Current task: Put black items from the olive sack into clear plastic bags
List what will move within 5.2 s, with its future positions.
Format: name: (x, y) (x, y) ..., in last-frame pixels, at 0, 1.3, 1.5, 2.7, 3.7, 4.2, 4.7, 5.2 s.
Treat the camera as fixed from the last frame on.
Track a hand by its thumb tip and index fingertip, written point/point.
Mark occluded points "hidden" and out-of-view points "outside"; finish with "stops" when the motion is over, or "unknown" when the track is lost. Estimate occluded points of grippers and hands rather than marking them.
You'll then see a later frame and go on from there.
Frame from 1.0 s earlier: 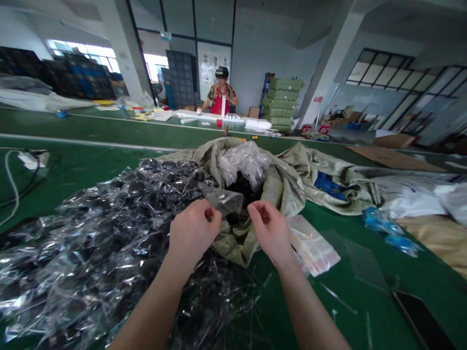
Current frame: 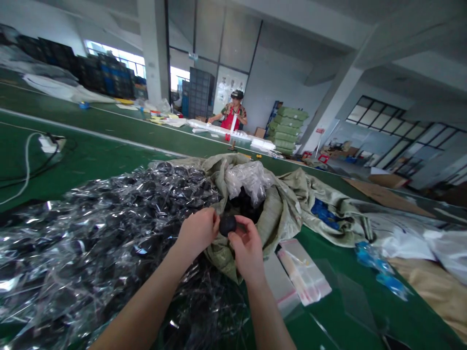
clear plastic bag: (218, 218) (227, 220) (232, 221) (238, 235) (240, 231) (240, 235) (242, 234) (244, 236)
round black item: (228, 226) (236, 228) (235, 221) (238, 234) (239, 229) (241, 236) stops
left hand: (215, 218)/(213, 224) (229, 218)/(227, 230) (226, 215)/(227, 227) (230, 222)/(227, 235) (231, 223)/(228, 237) (234, 223)/(231, 234) (235, 224)/(231, 238) (235, 227)/(230, 240)
right hand: (229, 232)/(232, 220) (236, 235)/(234, 217) (242, 231)/(244, 212) (247, 224)/(249, 233) (246, 225)/(250, 234) (242, 226)/(244, 234) (248, 223)/(250, 232) (252, 223)/(254, 232)

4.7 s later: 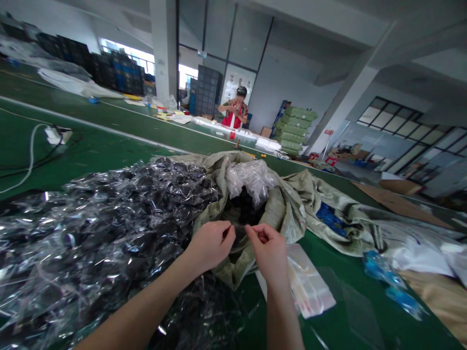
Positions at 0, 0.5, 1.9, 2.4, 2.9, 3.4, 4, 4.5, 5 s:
clear plastic bag: (239, 238) (242, 241) (230, 236) (228, 233) (239, 231) (235, 228) (233, 236) (235, 233) (228, 257)
round black item: (239, 237) (239, 240) (222, 237) (225, 237) (240, 244) (235, 238) (229, 247) (233, 250) (223, 265)
left hand: (233, 227)/(227, 242) (232, 230)/(227, 244) (221, 211)/(227, 218) (218, 207)/(225, 212) (230, 218)/(232, 220) (223, 210)/(224, 216) (224, 209)/(229, 217) (225, 215)/(221, 208) (238, 235)/(244, 234)
right hand: (247, 227)/(249, 237) (251, 227)/(253, 237) (262, 224)/(261, 231) (241, 233)/(241, 234) (254, 234)/(250, 240) (254, 234)/(254, 238) (250, 231)/(249, 230) (251, 230)/(250, 231) (237, 240)/(235, 238)

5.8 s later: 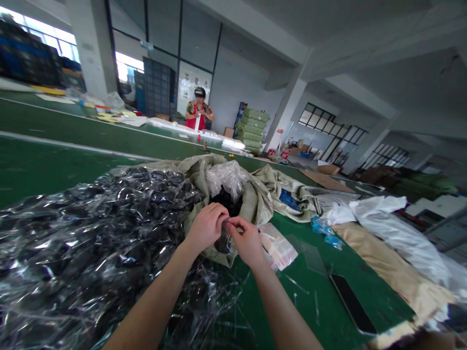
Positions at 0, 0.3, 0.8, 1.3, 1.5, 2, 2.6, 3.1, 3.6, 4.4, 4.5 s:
clear plastic bag: (224, 238) (222, 235) (238, 221) (242, 220) (235, 217) (232, 215) (232, 212) (231, 213) (233, 215) (231, 221) (232, 220)
round black item: (223, 243) (223, 246) (240, 234) (238, 231) (232, 226) (230, 223) (229, 221) (230, 221) (232, 222) (226, 224) (227, 222)
left hand: (225, 215)/(227, 220) (209, 203)/(211, 207) (200, 198)/(199, 201) (232, 214)/(234, 220) (228, 210)/(231, 216) (226, 207)/(228, 213) (223, 205)/(227, 211) (224, 205)/(228, 209) (224, 207)/(223, 213) stops
right hand: (228, 225)/(225, 224) (232, 225)/(230, 227) (252, 214)/(251, 216) (256, 210)/(255, 210) (253, 213)/(252, 209) (246, 215)/(245, 217) (242, 218)/(240, 220) (248, 211)/(244, 210) (248, 213)/(246, 217) stops

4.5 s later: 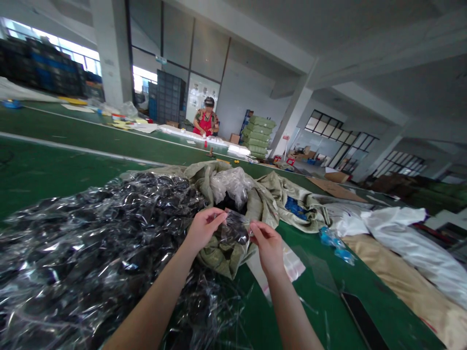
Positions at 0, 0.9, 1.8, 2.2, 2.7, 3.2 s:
clear plastic bag: (236, 228) (235, 232) (239, 228) (238, 227) (238, 220) (236, 219)
round black item: (231, 231) (232, 233) (237, 230) (236, 229) (238, 221) (234, 221)
left hand: (226, 215)/(226, 219) (225, 220)/(229, 225) (230, 222)/(231, 223) (236, 224)/(236, 228) (230, 216)/(226, 223) (230, 215)/(226, 222)
right hand: (252, 224)/(250, 226) (251, 227)/(246, 226) (253, 226)/(247, 223) (253, 221)/(254, 214) (249, 225)/(249, 227) (251, 223)/(250, 228)

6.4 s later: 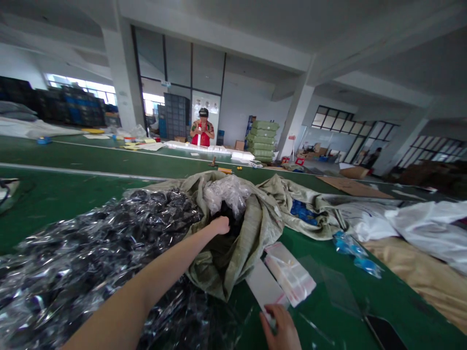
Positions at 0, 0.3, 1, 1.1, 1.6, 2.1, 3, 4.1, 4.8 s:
clear plastic bag: (266, 287) (266, 287) (272, 289) (272, 291) (270, 303) (253, 285) (231, 291) (215, 272) (204, 245)
left hand: (230, 228)/(228, 223) (229, 234)/(227, 229) (236, 243)/(236, 240) (242, 250)/(242, 245) (257, 277)/(253, 281) (245, 273)/(244, 276) (237, 280)/(239, 278) (208, 257)/(210, 258) (193, 270)/(199, 264)
right hand: (260, 307)/(260, 304) (262, 296)/(259, 295) (272, 280)/(281, 287) (276, 278)/(285, 284) (273, 287)/(282, 290) (252, 276)/(253, 286) (241, 274)/(239, 285) (225, 258)/(227, 273) (210, 271)/(221, 294)

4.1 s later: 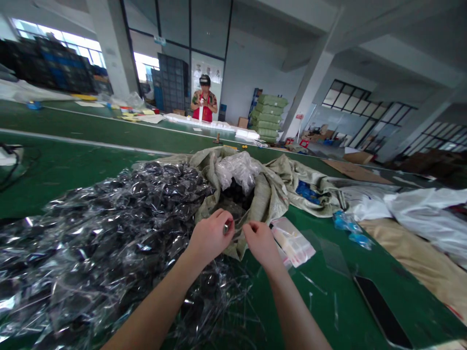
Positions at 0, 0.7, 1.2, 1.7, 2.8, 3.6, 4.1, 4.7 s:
clear plastic bag: (238, 235) (230, 213) (216, 204) (212, 203) (226, 210) (230, 204) (231, 209) (237, 223)
round black item: hidden hidden hidden (232, 205) (233, 217) (236, 214) (234, 213) (236, 225)
left hand: (230, 223)/(231, 225) (223, 231)/(229, 227) (210, 204)/(209, 207) (208, 203)/(207, 206) (223, 215)/(223, 216) (227, 215)/(229, 217) (228, 214)/(229, 216) (231, 217)/(232, 220)
right hand: (245, 225)/(248, 237) (239, 233)/(249, 250) (239, 209)/(240, 220) (233, 208)/(235, 203) (230, 222)/(237, 212) (236, 220)/(240, 209) (235, 220)/(233, 208) (247, 216)/(250, 211)

